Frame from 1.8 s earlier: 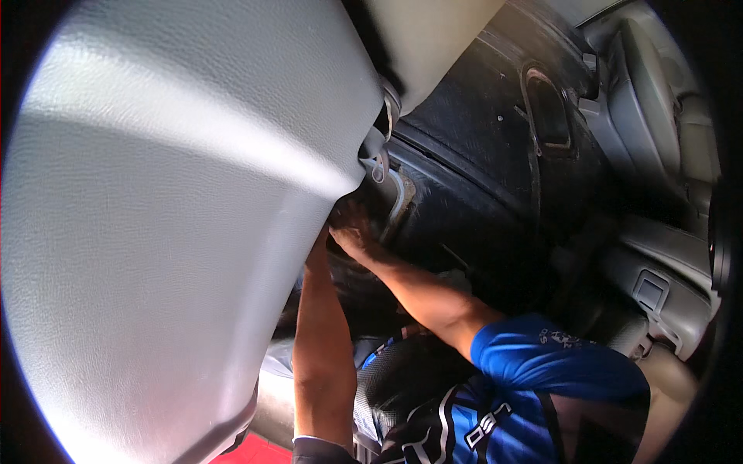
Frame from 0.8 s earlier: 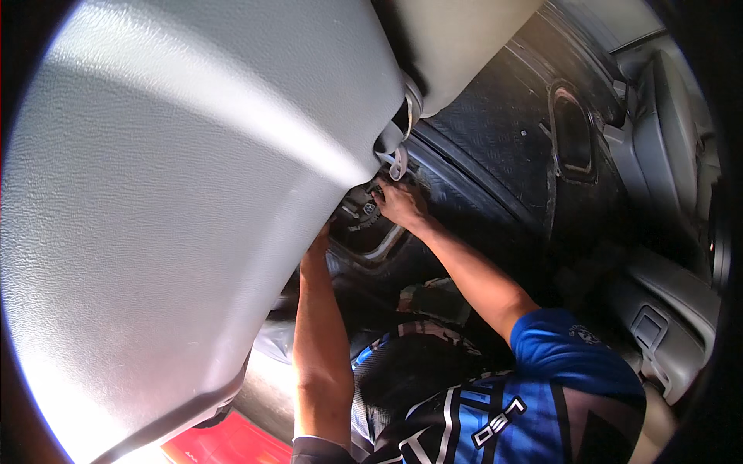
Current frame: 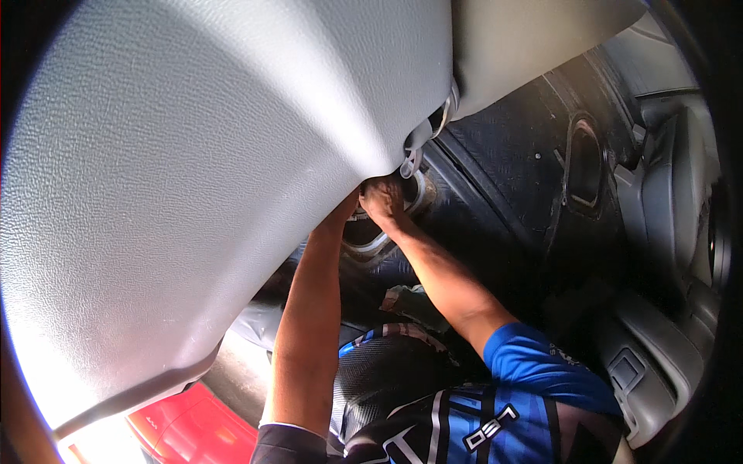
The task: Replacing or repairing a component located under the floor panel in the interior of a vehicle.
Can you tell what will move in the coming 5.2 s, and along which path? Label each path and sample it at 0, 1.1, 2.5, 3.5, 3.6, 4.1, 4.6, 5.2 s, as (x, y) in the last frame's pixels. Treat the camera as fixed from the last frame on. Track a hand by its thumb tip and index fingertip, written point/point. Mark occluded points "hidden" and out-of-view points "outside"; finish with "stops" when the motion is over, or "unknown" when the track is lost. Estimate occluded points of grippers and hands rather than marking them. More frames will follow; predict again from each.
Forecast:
flat dark metal forked wrench: (558, 209) (558, 209) (558, 209) (558, 209) (558, 209) (555, 206) (534, 196) (525, 208)
left hand: (350, 179)/(342, 170) (344, 183)/(335, 166) (270, 322)/(266, 303) (215, 369)/(215, 352) (216, 369)/(216, 352) (224, 365)/(224, 349) (227, 371)/(229, 356) (259, 358)/(262, 348)
right hand: (358, 185)/(369, 184) (353, 190)/(357, 176) (400, 236)/(402, 229) (483, 188)/(489, 185) (536, 192)/(548, 188) (552, 212)/(558, 206) (529, 193)/(526, 186) (357, 226)/(370, 203)

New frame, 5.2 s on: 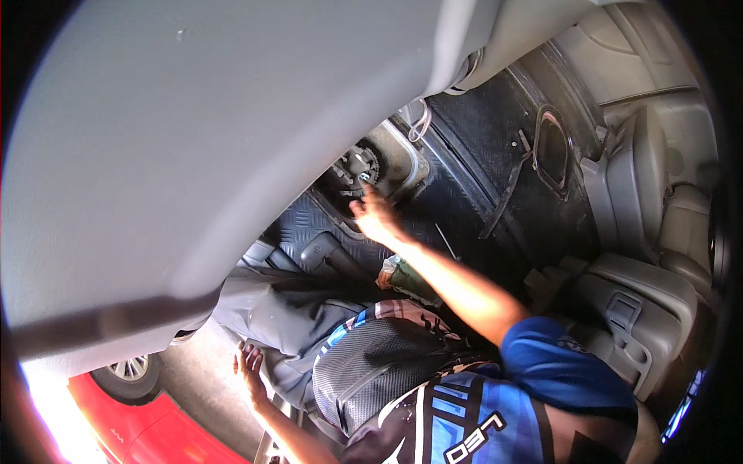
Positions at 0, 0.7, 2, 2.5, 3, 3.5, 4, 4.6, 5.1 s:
screwdriver with blue and black handle: (449, 247) (449, 247) (449, 247) (448, 251) (447, 255) (403, 208) (414, 197) (419, 188) (414, 176)
left hand: (238, 352)/(240, 342) (250, 354)/(252, 347) (250, 362)/(253, 356) (251, 358)/(253, 353) (252, 355)/(258, 355) (254, 360)/(258, 358) (255, 360)/(259, 356) (246, 374)/(247, 369) (234, 335)/(228, 323)
right hand: (352, 201)/(364, 181) (343, 202)/(338, 189) (348, 220)/(360, 221) (361, 198)/(357, 190) (448, 271)/(455, 257) (400, 217)/(400, 197) (416, 189)/(399, 186) (426, 189)/(405, 176) (421, 194)/(415, 171)

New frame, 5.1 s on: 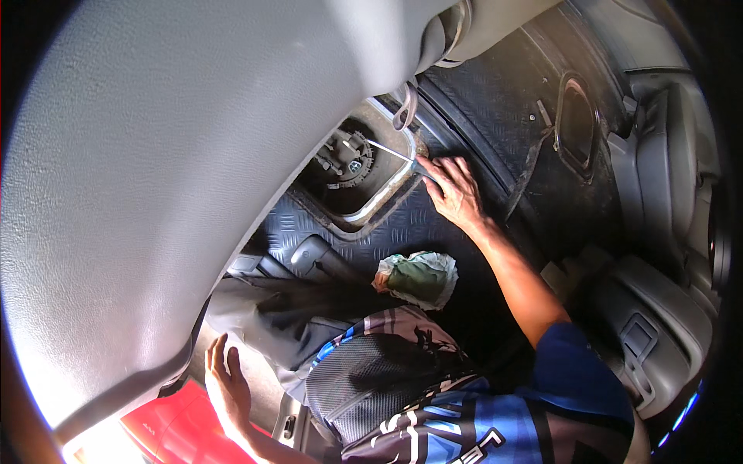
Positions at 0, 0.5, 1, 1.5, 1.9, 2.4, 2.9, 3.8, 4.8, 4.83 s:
screwdriver with blue and black handle: (416, 165) (430, 161) (464, 175) stops
crumpled green and white rag: (417, 278) (417, 278) (412, 283) (426, 199) (352, 198) hidden hidden hidden (465, 277) (465, 277)
left hand: (231, 349)/(226, 336) (335, 217)/(334, 208) (309, 208)/(311, 194) (342, 205)/(333, 196) (343, 214)/(336, 199) (340, 200)/(337, 178) (377, 171)/(375, 153) (334, 202)/(329, 188) (327, 208)/(324, 194) (326, 208)/(323, 194)
right hand: (426, 181)/(418, 156) (436, 173)/(438, 141) (437, 288)/(415, 282) (427, 225)/(431, 200) (365, 196)/(362, 190) (338, 181)/(331, 177) (382, 146)/(376, 139) (365, 191)/(367, 187) (453, 197)/(450, 171) (456, 193)/(455, 165)

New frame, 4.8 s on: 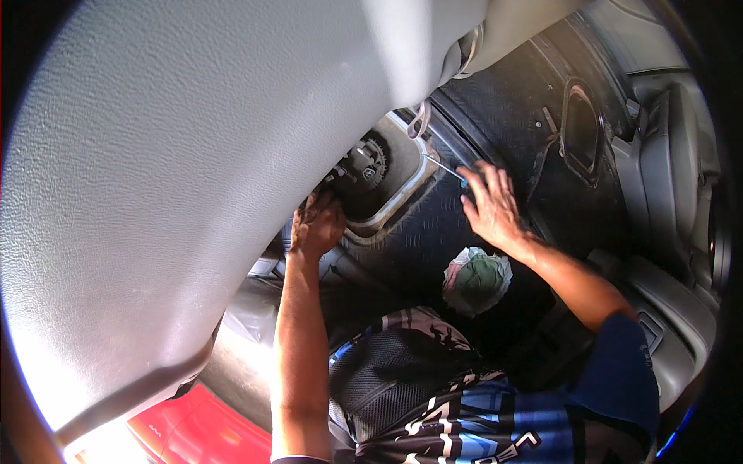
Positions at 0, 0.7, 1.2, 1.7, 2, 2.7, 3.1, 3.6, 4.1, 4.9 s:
screwdriver with blue and black handle: (462, 181) (464, 183) (463, 191) (460, 187) (462, 188) (495, 168) (493, 175) (527, 179) stops
crumpled green and white rag: (477, 281) (477, 281) (477, 281) (477, 281) (477, 281) (477, 281) (477, 281) (477, 281) (387, 255) (321, 251)
left hand: (340, 214)/(336, 200) (337, 220)/(334, 207) (223, 367)/(225, 346) (265, 391)/(268, 385) (270, 388)/(274, 384) (247, 380)/(248, 374) (242, 384)/(243, 376) (233, 382)/(235, 373) (200, 371)/(202, 359) (205, 362)/(206, 350)
right hand: (466, 199)/(465, 172) (472, 193)/(473, 173) (468, 198)/(474, 179) (466, 194)/(471, 176) (466, 195)/(472, 175) (494, 162)/(504, 148) (495, 168)/(505, 150) (469, 284)/(443, 260) (360, 242)/(373, 243) (531, 153)/(540, 156)

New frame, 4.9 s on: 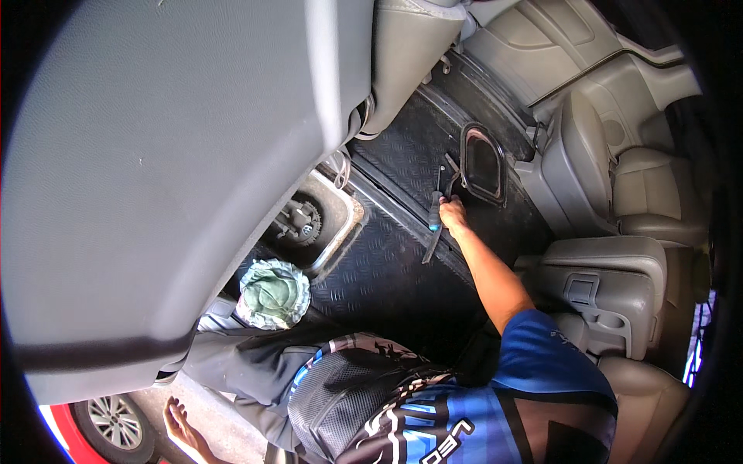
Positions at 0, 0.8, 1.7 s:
flat dark metal forked wrench: (446, 209) (445, 188) (421, 193)
right hand: (442, 195)/(451, 196) (454, 167)/(444, 171) (415, 164)/(408, 165)

